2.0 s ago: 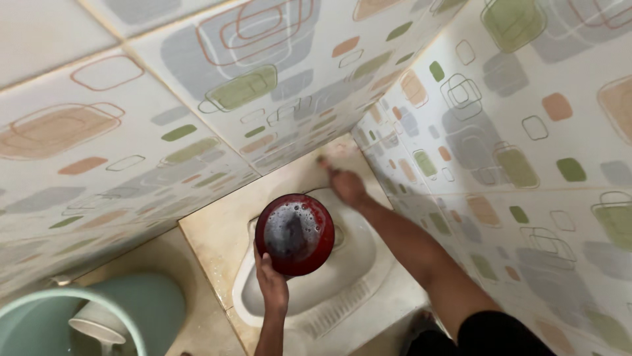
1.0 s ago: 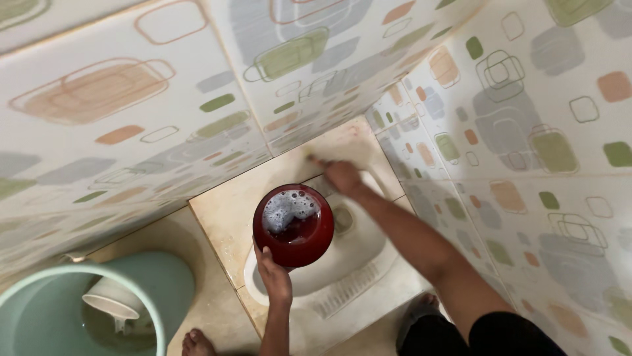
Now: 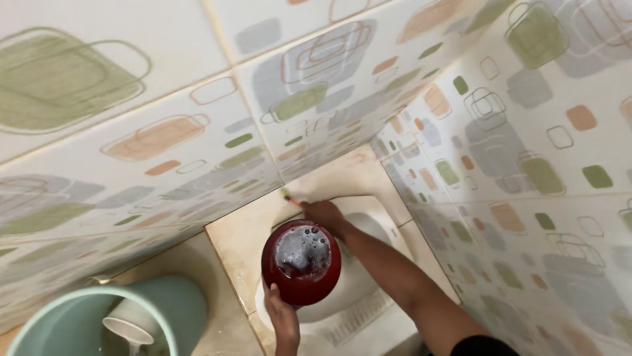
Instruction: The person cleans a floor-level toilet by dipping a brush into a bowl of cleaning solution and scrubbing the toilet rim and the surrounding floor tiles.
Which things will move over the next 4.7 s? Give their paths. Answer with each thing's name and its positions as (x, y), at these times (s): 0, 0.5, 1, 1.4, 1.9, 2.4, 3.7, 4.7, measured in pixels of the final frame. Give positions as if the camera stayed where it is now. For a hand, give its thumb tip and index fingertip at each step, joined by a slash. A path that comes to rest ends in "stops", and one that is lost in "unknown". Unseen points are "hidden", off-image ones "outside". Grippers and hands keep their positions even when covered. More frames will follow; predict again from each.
dark red bowl: (301, 262) (305, 265) (301, 268) (289, 272) (296, 274) (304, 292) (294, 298) (263, 314)
small orange-handled brush: (294, 202) (354, 174) (383, 164) (309, 204) (413, 217) (390, 179) hidden (359, 181)
left hand: (273, 286)/(269, 270) (282, 291)/(279, 277) (277, 293)/(273, 278) (269, 295)/(276, 279) (271, 305)/(270, 288) (275, 324)/(275, 304) (265, 324)/(262, 304) (230, 347)/(230, 326)
right hand: (307, 215)/(307, 208) (360, 188)/(362, 176) (385, 173)/(386, 174) (327, 210)/(315, 200) (417, 238)/(418, 216) (388, 190)/(390, 187) (401, 210)/(406, 216) (373, 182)/(372, 177)

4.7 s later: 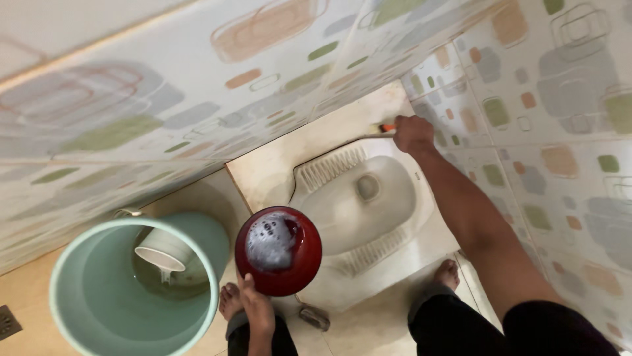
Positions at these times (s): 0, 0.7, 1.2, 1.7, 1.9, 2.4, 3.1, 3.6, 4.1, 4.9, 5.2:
dark red bowl: (278, 250) (281, 244) (279, 234) (285, 231) (276, 230) (258, 229) (268, 245) (278, 244) (278, 243) (281, 241) (290, 236)
small orange-handled brush: (385, 129) (275, 161) (281, 175) (309, 224) (298, 222) (333, 175) (324, 163) (346, 133) (378, 114) (401, 127) (341, 148)
left hand: (246, 276)/(245, 258) (249, 271)/(246, 258) (246, 257)/(240, 238) (257, 255)/(245, 236) (253, 258)/(240, 239) (234, 264)/(222, 248) (238, 272)/(228, 252) (244, 272)/(236, 250) (244, 267)/(236, 248) (249, 264)/(243, 244) (255, 259)/(251, 240)
right hand: (400, 131)/(400, 126) (288, 166)/(287, 163) (306, 177)/(290, 169) (330, 235)/(321, 220) (312, 229)/(308, 220) (360, 187)/(350, 178) (332, 171)/(326, 165) (352, 134)/(348, 133) (390, 122)/(387, 117) (410, 132)/(407, 128) (342, 155)/(338, 147)

